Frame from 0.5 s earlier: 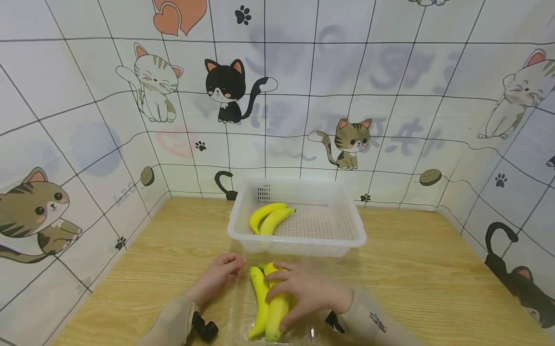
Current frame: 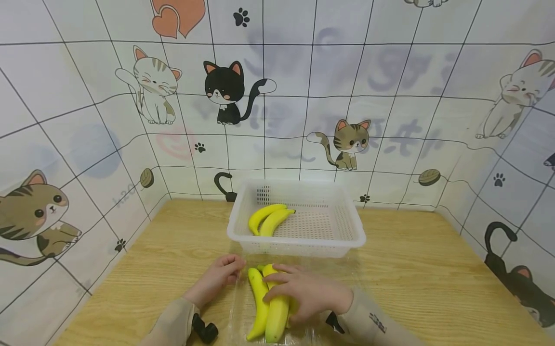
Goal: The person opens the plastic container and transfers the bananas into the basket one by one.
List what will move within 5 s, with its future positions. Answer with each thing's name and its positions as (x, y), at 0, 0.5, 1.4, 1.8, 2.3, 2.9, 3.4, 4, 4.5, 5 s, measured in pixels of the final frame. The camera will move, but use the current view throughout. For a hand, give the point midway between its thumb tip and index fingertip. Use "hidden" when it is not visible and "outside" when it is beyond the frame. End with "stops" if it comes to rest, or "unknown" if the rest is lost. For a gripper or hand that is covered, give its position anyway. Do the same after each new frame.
large yellow banana: (278, 306) (278, 304) (262, 302) (260, 306) (265, 307) (258, 305) (257, 302) (259, 281) (263, 289) (258, 287)
right hand: (279, 313) (281, 310) (264, 302) (262, 309) (267, 313) (259, 311) (258, 308) (255, 275) (259, 262) (253, 256)

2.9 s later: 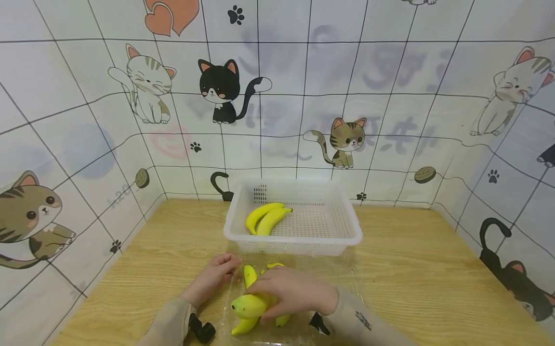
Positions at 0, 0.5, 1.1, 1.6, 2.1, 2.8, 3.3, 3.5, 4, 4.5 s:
large yellow banana: (255, 305) (254, 301) (255, 280) (260, 288) (254, 287) (250, 300) (251, 298) (253, 295) (257, 293) (259, 294)
right hand: (256, 310) (254, 307) (251, 274) (256, 261) (249, 255) (246, 261) (245, 261) (246, 260) (249, 261) (258, 277)

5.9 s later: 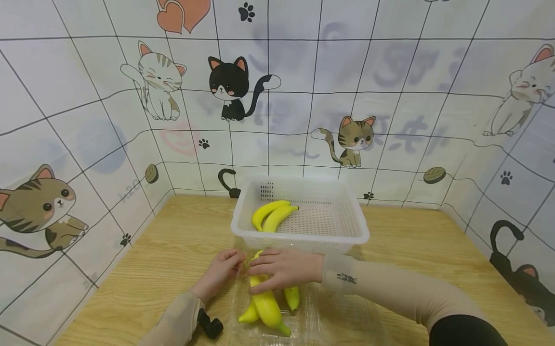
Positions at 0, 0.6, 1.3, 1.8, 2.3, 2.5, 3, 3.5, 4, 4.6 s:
large yellow banana: (264, 298) (262, 298) (260, 293) (258, 289) (255, 277) (256, 271) (257, 262) (260, 247) (266, 234) (270, 224)
right hand: (261, 286) (261, 288) (262, 279) (260, 275) (259, 262) (261, 255) (262, 249) (266, 239) (273, 227) (278, 216)

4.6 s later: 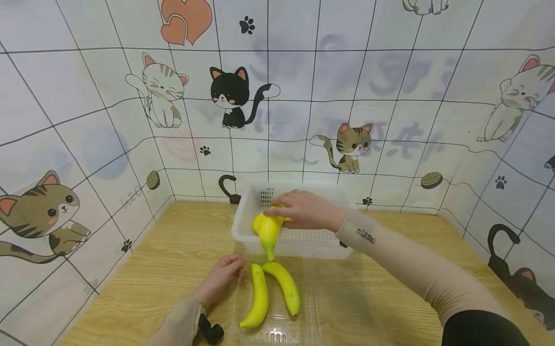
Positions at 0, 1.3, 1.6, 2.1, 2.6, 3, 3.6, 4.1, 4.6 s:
large yellow banana: (270, 228) (279, 215) (279, 214) (282, 206) (283, 208) (282, 212) (283, 214) (285, 217) (290, 220)
right hand: (278, 220) (287, 210) (286, 209) (290, 203) (289, 205) (289, 207) (291, 211) (292, 214) (295, 218)

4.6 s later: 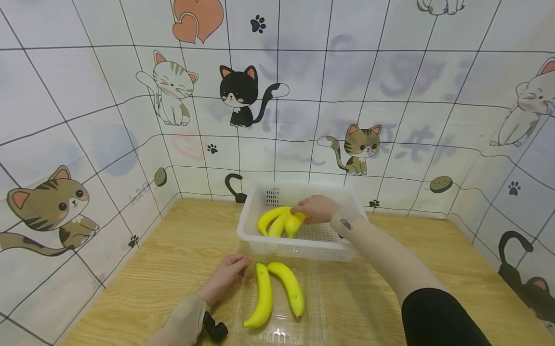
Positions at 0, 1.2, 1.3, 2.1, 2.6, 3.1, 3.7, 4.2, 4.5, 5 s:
large yellow banana: (296, 220) (297, 224) (297, 224) (304, 221) (310, 217) (312, 216) (319, 215) stops
right hand: (301, 219) (303, 222) (303, 223) (310, 218) (319, 216) (321, 216) (309, 203) (293, 230) (283, 255) (271, 291)

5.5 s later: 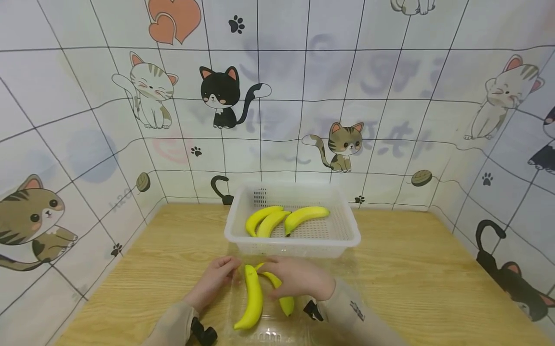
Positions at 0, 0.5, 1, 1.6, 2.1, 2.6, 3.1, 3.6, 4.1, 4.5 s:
small yellow banana: (280, 285) (280, 283) (281, 285) (282, 283) (281, 284) (280, 282) (281, 281) (277, 277) (263, 273) (255, 283)
right hand: (266, 286) (266, 278) (272, 280) (272, 286) (270, 280) (276, 279) (275, 282) (277, 279) (260, 277) (256, 288)

